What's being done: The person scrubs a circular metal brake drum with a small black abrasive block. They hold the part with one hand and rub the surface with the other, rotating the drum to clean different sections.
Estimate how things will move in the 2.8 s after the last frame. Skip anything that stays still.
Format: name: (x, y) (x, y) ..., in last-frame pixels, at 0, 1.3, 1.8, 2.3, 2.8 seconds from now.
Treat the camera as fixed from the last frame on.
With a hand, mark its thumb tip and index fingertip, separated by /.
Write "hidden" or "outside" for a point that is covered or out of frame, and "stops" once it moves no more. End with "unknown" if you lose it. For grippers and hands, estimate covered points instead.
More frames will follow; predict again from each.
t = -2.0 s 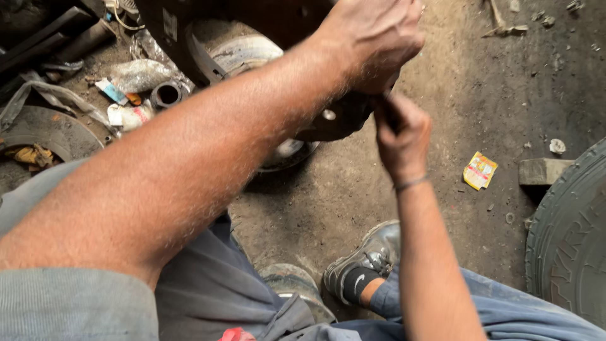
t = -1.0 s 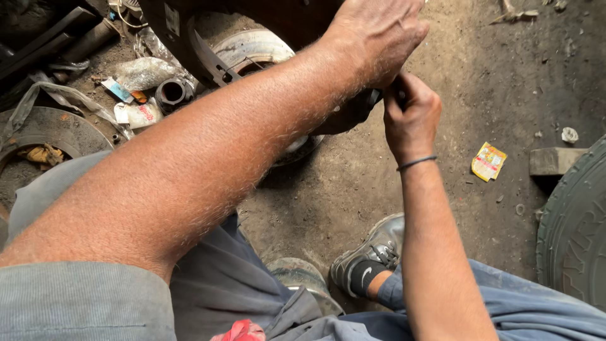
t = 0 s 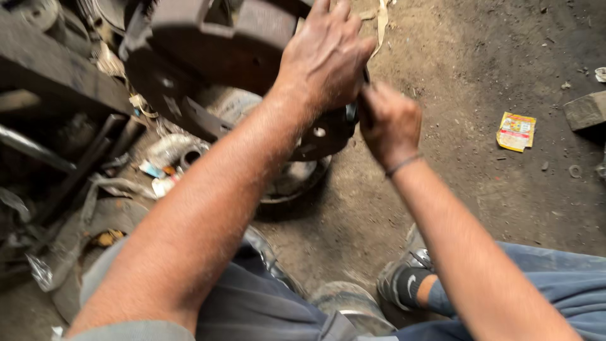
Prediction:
rusty circular metal drum: (241, 71) (253, 62) (260, 67) (262, 63) (275, 68)
small black abrasive block: (365, 95) (366, 115) (391, 104) (382, 44) (391, 50)
left hand: (354, 61)/(347, 48) (355, 62)/(350, 55) (357, 73)/(349, 58) (369, 60)/(365, 45) outside
right hand: (355, 94)/(358, 98) (357, 113)/(357, 103) (400, 105)/(391, 106) (393, 55)/(376, 59) (402, 54)/(386, 61)

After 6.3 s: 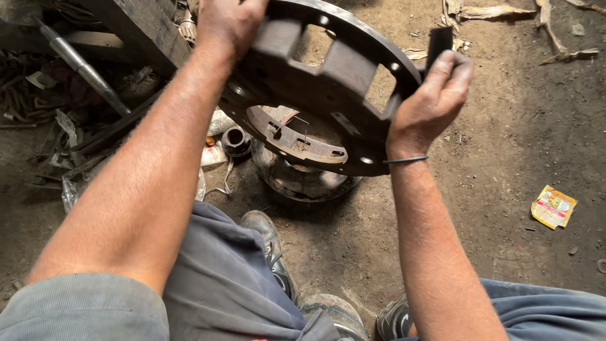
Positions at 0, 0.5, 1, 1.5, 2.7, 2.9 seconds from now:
rusty circular metal drum: (312, 83) (306, 83) (312, 78) (318, 80) (305, 77) (302, 76)
small black abrasive block: (439, 47) (457, 98) (434, 27) (451, 107) (431, 110) (417, 119)
left hand: outside/(254, 1) (424, 37)/(394, 28) outside outside/(291, 15) unknown
right hand: (451, 60)/(437, 61) (465, 107)/(453, 102) (444, 34)/(431, 39) (457, 115)/(450, 102) (440, 108)/(437, 108) (420, 119)/(423, 111)

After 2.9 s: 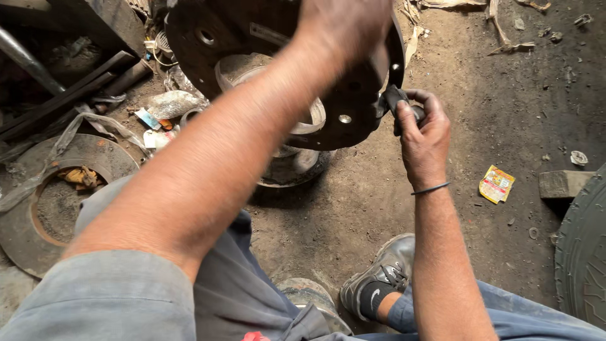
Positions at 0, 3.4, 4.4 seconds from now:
small black abrasive block: (399, 101) (397, 99) (397, 116)
left hand: (383, 3)/(366, 4) (394, 64)/(387, 45) (394, 51)/(386, 35)
right hand: (402, 102)/(404, 94) (386, 96)/(388, 88) (387, 104)/(392, 99)

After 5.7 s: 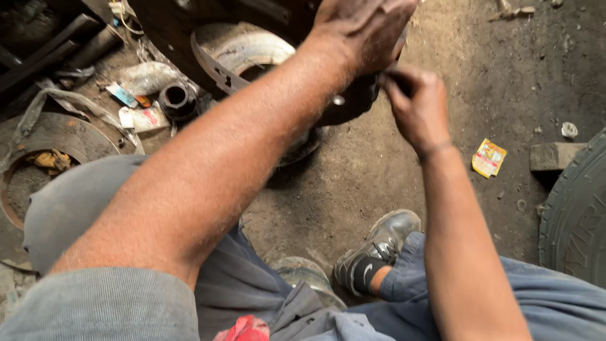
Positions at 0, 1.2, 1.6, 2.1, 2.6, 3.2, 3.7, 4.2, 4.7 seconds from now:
small black abrasive block: (400, 84) (401, 90) (429, 103) (395, 93) (404, 80) (401, 84) (390, 80) (401, 71) (393, 91)
left hand: (398, 18)/(386, 2) (397, 18)/(381, 9) (392, 16)/(383, 11) (386, 15)/(384, 5) (395, 22)/(381, 13) stops
right hand: (382, 78)/(385, 68) (388, 89)/(384, 75) (422, 98)/(417, 91) (379, 90)/(379, 81) (387, 77)/(386, 65) (383, 84)/(379, 74) (373, 85)/(367, 77) (380, 75)/(375, 65) (379, 86)/(376, 75)

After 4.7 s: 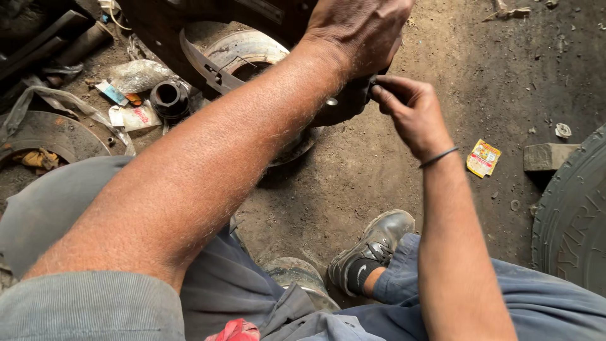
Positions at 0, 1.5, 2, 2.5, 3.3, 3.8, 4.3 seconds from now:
right hand: (375, 87)/(372, 76) (367, 91)/(361, 81) (380, 82)/(376, 69) (373, 82)/(371, 76) (383, 86)/(377, 89) (378, 84)/(382, 77) (373, 81)/(381, 80)

